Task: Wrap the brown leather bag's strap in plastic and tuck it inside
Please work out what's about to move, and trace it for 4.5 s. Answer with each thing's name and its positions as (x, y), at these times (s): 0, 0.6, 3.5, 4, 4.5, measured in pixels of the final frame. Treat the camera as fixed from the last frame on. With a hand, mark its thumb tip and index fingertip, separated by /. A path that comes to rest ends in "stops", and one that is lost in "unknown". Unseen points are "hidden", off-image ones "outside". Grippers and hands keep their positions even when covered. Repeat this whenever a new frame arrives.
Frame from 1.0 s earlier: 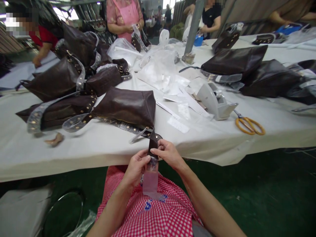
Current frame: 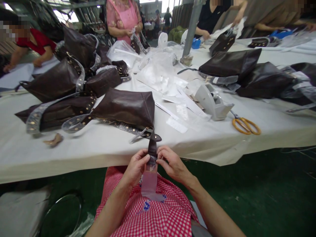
clear plastic strap sleeve: (150, 180) (148, 178) hidden hidden (145, 169)

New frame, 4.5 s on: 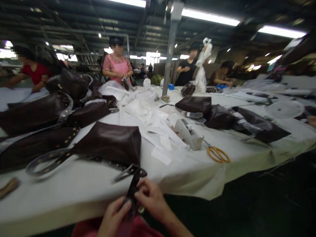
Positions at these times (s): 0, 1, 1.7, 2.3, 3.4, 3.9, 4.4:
clear plastic strap sleeve: (128, 222) outside (130, 228) (132, 217) outside stops
right hand: (136, 196)/(138, 191) (139, 215)/(140, 213) (139, 211)/(139, 217) (141, 214)/(137, 217) (135, 203)/(139, 202) (137, 217)/(134, 222) (137, 218)/(137, 225)

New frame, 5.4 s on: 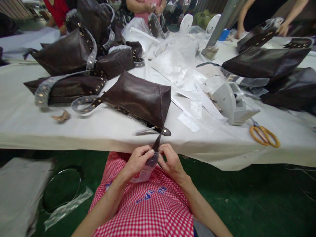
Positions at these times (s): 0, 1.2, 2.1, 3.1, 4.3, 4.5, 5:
clear plastic strap sleeve: (147, 169) (152, 155) (150, 175) (154, 159) (145, 174) (148, 168) (151, 162)
left hand: (156, 151)/(148, 158) (153, 157)/(154, 160) (161, 159)/(160, 156) (161, 162)/(160, 153) (159, 154)/(158, 147) (158, 146)/(158, 146) (162, 145)/(159, 148)
right hand: (161, 154)/(161, 158) (158, 152)/(155, 153) (167, 153)/(164, 155) (168, 155)/(160, 153) (161, 145)/(159, 146) (166, 136)/(164, 138) (168, 140)/(167, 140)

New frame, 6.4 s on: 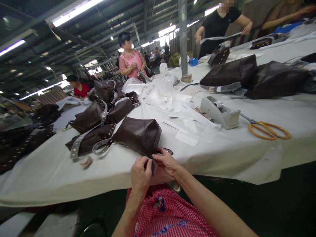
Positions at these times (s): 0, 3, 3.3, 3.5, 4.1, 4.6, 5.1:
brown leather bag with studded strap: (138, 134) (133, 135) (132, 136) (130, 134) (127, 131) (125, 131) (127, 134)
clear plastic strap sleeve: (153, 167) (170, 142) stops
yellow-handled scissors: (264, 129) hidden (185, 139) (155, 148) (144, 147) (143, 147) (141, 152)
left hand: (150, 160)/(151, 166) (120, 187)/(125, 180) (115, 175)/(122, 181) (115, 177)/(119, 172) (120, 180)/(119, 172) stops

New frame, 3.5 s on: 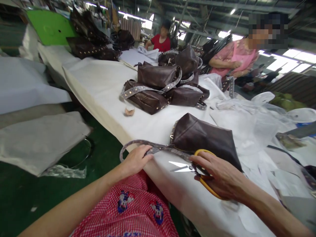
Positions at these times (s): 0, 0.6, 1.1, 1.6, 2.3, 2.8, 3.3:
brown leather bag with studded strap: (205, 140) (202, 132) (201, 130) (200, 134) (201, 138) (201, 142) (202, 144)
yellow-handled scissors: (200, 171) (189, 156) (189, 155) (183, 157) (187, 165) (186, 172) (185, 174)
left hand: (152, 155)/(154, 152) (152, 160)/(154, 152) (151, 160)/(154, 152) (151, 161)/(155, 152) (152, 165)/(159, 157) (159, 163)/(159, 163) (160, 166)/(159, 164)
right hand: (198, 175)/(190, 165) (185, 158)/(184, 151) (184, 158)/(181, 150) (180, 162)/(177, 156) (182, 169)/(181, 164) (182, 176)/(180, 171) (181, 178)/(180, 174)

